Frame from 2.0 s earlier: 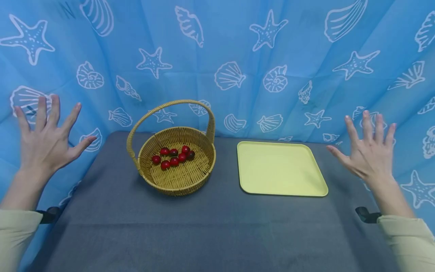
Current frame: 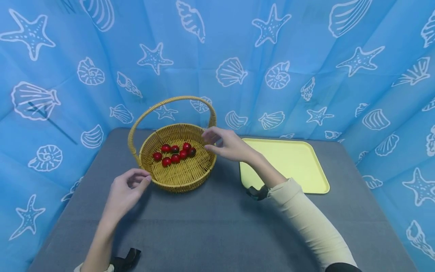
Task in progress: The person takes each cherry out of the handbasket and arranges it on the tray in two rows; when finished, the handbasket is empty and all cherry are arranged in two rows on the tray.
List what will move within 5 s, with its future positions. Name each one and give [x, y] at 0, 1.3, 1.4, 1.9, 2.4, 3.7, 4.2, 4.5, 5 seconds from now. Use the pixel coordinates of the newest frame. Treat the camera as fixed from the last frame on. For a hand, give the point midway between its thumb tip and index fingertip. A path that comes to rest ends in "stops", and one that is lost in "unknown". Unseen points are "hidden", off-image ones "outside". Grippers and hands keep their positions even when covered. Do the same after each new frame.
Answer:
red cherry: [187, 147] [187, 147] [187, 147] [186, 146] [185, 150] [181, 152] [183, 145] [186, 144] [205, 140]
right hand: [207, 144] [186, 140] [187, 142] [188, 147] [188, 150] [183, 153] [186, 146] [189, 145] [209, 142]

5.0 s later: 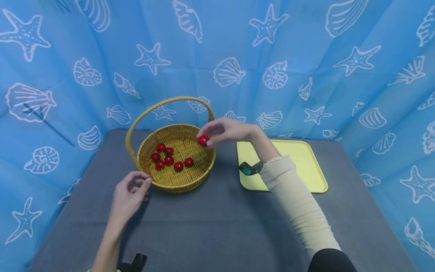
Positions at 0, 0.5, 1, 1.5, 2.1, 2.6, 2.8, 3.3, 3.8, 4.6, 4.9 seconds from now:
red cherry: [203, 141] [235, 136] [247, 141] [246, 145] stops
right hand: [207, 142] [239, 138] [250, 143] [250, 146] [254, 143] [248, 137] [241, 137] [220, 141] [192, 142] [170, 140] [172, 141]

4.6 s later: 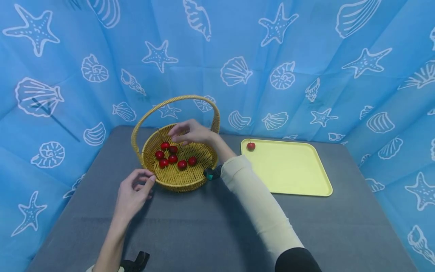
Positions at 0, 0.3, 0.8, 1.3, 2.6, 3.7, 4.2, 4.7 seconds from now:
dark red cherry: [173, 150] [173, 150] [172, 149] [170, 151] [180, 141] [231, 143] [261, 141] [267, 145]
right hand: [175, 138] [177, 139] [177, 147] [176, 150] [182, 143] [234, 146] [264, 143] [270, 146]

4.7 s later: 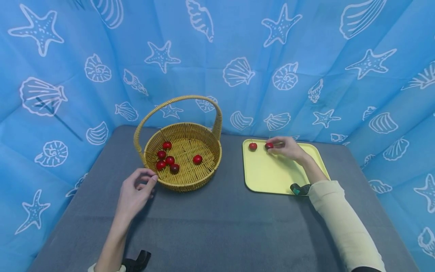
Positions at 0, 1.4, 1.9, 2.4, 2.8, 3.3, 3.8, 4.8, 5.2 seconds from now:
red cherry: [198, 159] [198, 159] [198, 159] [198, 159] [198, 159] [198, 159] [198, 159] [188, 159] [187, 152]
right hand: [272, 147] [258, 139] [231, 139] [201, 146] [192, 151] [184, 147] [179, 145] [191, 160] [189, 153]

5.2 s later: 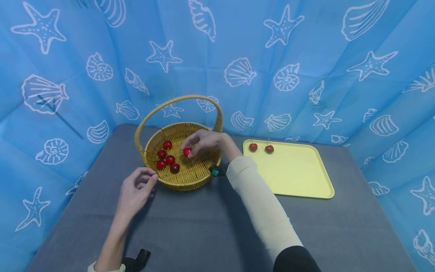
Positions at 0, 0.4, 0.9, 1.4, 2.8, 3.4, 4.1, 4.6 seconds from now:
red cherry: [188, 152] [195, 148] [213, 146] [251, 143] [286, 149] stops
right hand: [190, 153] [195, 149] [214, 149] [253, 145] [289, 150] [291, 147] [257, 141] [227, 145]

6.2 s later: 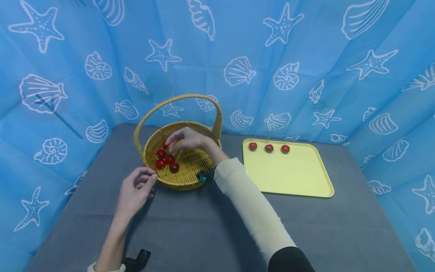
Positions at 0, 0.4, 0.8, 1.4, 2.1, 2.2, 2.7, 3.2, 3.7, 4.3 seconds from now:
red cherry: [170, 159] [169, 160] [169, 160] [170, 161] [171, 154] [173, 151] [187, 141] [222, 138] [261, 137] [294, 142]
right hand: [172, 148] [175, 156] [174, 158] [173, 161] [175, 154] [175, 151] [190, 141] [222, 142] [264, 138] [295, 142]

